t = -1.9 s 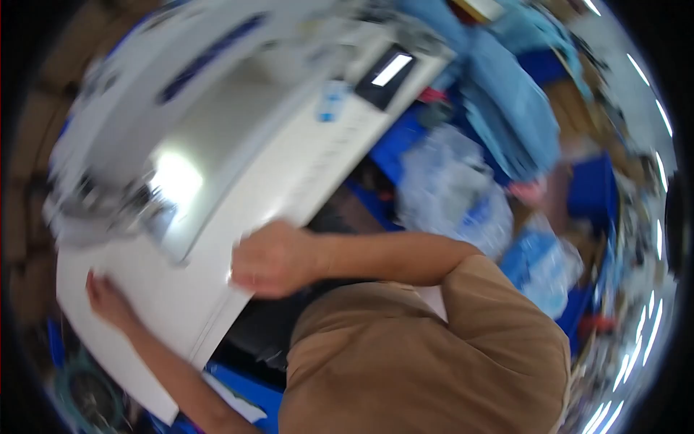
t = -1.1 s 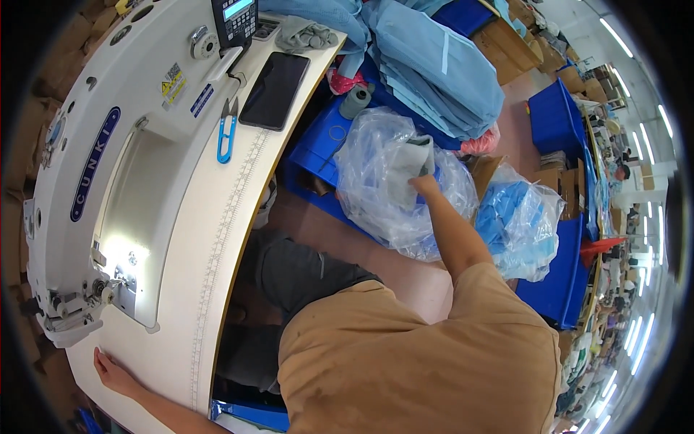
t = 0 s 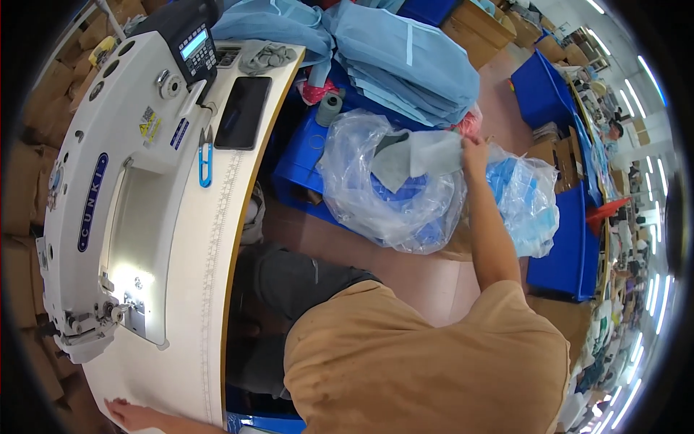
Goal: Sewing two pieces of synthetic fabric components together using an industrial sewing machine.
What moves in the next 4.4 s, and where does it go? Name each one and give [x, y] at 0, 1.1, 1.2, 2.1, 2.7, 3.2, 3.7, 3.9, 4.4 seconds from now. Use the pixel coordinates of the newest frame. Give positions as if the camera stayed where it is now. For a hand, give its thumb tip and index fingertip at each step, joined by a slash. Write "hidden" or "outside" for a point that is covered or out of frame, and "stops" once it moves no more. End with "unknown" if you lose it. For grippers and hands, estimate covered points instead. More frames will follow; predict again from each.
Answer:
green fabric panel with white backing: [434, 153] [179, 276] [172, 292] [167, 405] [167, 414] [161, 404] [163, 411] [161, 413] outside
gray-green fabric piece: [391, 163] [379, 175] [378, 182] hidden hidden hidden hidden hidden [323, 269]
left hand: [110, 400]/[106, 394] [153, 309]/[142, 300] [146, 327]/[136, 318] [169, 400]/[166, 396] [174, 409]/[180, 402] [168, 410]/[170, 401] [157, 414]/[151, 405] [157, 408]/[154, 401] outside
right hand: [460, 139]/[460, 135] [389, 167]/[389, 151] [386, 174]/[383, 159] [194, 350]/[175, 351] [181, 340]/[162, 334] [159, 352]/[146, 345] [157, 371]/[144, 358] [159, 384]/[147, 372] [179, 391]/[156, 391]

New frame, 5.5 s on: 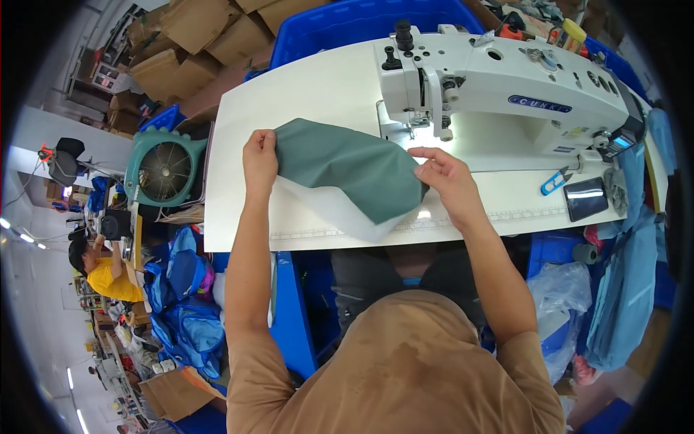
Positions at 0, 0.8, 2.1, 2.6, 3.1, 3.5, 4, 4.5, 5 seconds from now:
green fabric panel with white backing: [347, 168] [354, 171] [359, 184] [359, 188] [369, 186] [357, 186] [354, 183] [345, 185] [337, 184]
left hand: [271, 132]/[276, 137] [283, 148]/[287, 150] [284, 175]/[287, 172] [329, 192]/[329, 165] [307, 196]/[303, 171] [293, 203]/[284, 177] [312, 195]/[306, 165] [319, 201]/[315, 175] [218, 289]/[214, 286]
right hand: [414, 170]/[407, 159] [411, 215]/[402, 209] [378, 194]/[376, 169] [374, 207]/[377, 172] [435, 190]/[435, 160] [437, 181]/[433, 152] [424, 189]/[418, 164] [335, 201]/[326, 174] [331, 196]/[318, 175]

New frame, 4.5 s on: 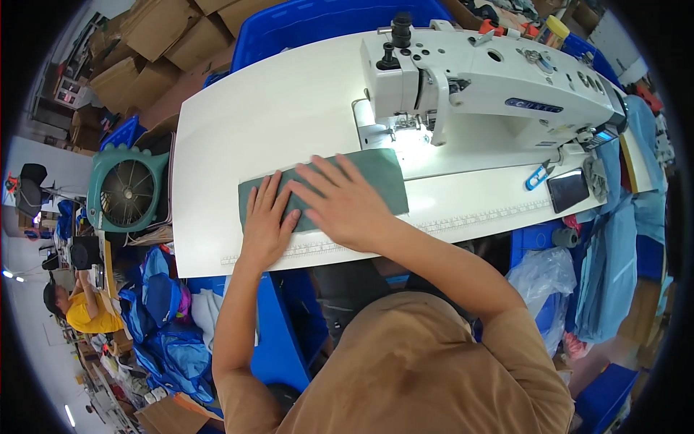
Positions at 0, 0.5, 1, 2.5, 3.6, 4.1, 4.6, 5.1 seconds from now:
white felt-backed fabric panel: [231, 300] [231, 300] [252, 292] [206, 310] [356, 248] [322, 204] [330, 192] [324, 192]
left hand: [296, 211]/[290, 182] [196, 311]/[192, 308] [255, 322]/[245, 322] [187, 322]/[188, 320] [343, 263]/[344, 236] [301, 182]/[295, 181] [316, 173]/[310, 174] [271, 181]/[270, 175]
right hand: [315, 211]/[303, 182] [310, 205]/[294, 183] [316, 200]/[298, 179] [315, 204]/[301, 180] [365, 222]/[364, 221] [400, 204]/[399, 197] [394, 196]/[393, 179] [398, 189]/[394, 182]

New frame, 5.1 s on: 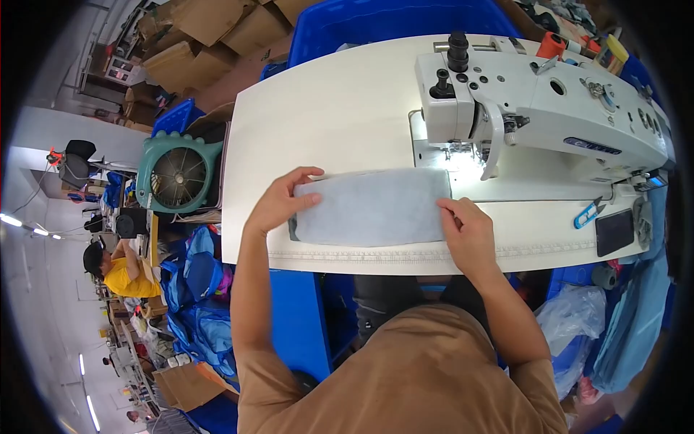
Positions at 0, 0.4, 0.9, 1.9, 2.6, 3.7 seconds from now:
green fabric panel with white backing: [294, 228] [294, 228] [381, 202] [378, 200] stops
left hand: [319, 189]/[320, 182] [318, 182]/[314, 174] [431, 178]/[434, 168] [427, 181]/[420, 168] [426, 186]/[421, 174] [427, 185]/[429, 177]
right hand: [444, 213]/[441, 205] [443, 212]/[439, 204] [442, 219]/[436, 206] [444, 215]/[440, 200] [444, 207]/[444, 182] [447, 202]/[443, 177]

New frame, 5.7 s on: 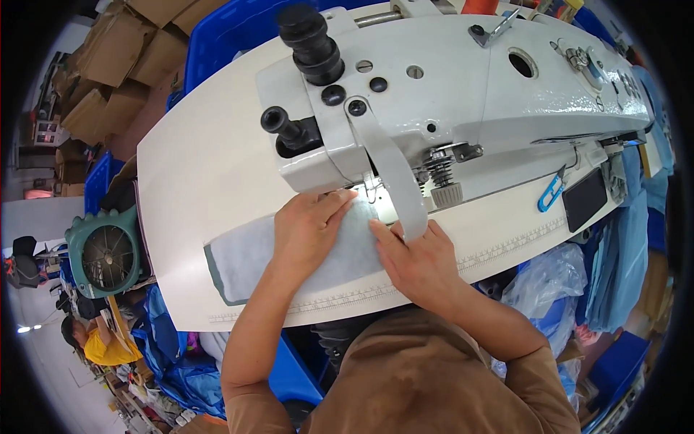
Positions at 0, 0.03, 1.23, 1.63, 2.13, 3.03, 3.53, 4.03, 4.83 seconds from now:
green fabric panel with white backing: [295, 248] [294, 249] [290, 251] [293, 249] [292, 245] [295, 230] stops
white felt-backed fabric panel: [297, 248] [297, 249] [293, 250] [296, 247] [297, 244] [299, 228] stops
left hand: [346, 205]/[349, 193] [346, 205]/[349, 193] [349, 202]/[351, 191] [349, 198]/[335, 189] [349, 194]/[339, 187] [356, 176]/[347, 166] stops
right hand: [387, 249]/[377, 223] [387, 248]/[377, 222] [377, 225]/[368, 202] [377, 223]/[369, 201] [379, 218]/[371, 198] [386, 202]/[375, 179] [380, 207]/[382, 187] [381, 205]/[387, 185] [378, 203]/[386, 177]

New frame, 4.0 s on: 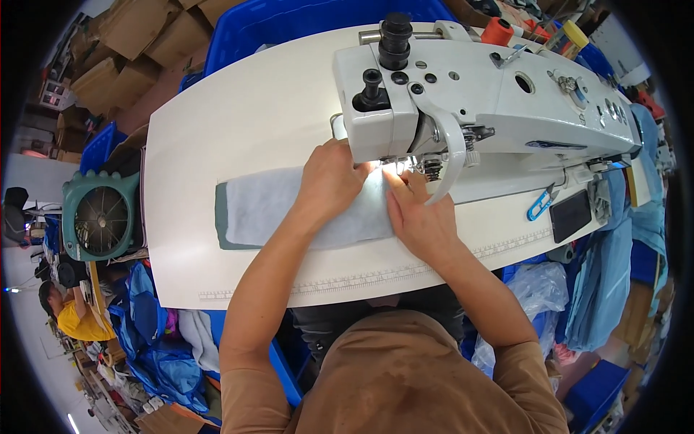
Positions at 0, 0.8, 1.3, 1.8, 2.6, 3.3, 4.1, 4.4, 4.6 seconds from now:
left hand: [368, 168]/[359, 159] [366, 166]/[357, 158] [366, 165]/[360, 154] [367, 163]/[360, 154] [372, 222]/[374, 197] [368, 232]/[365, 210] [370, 234]/[381, 223] stops
right hand: [389, 199]/[396, 181] [386, 196]/[395, 174] [393, 195]/[385, 169] [398, 199]/[395, 195] [396, 198]/[392, 182] [404, 235]/[403, 234] [397, 247]/[394, 237] [405, 240]/[403, 226] [409, 243]/[397, 226]

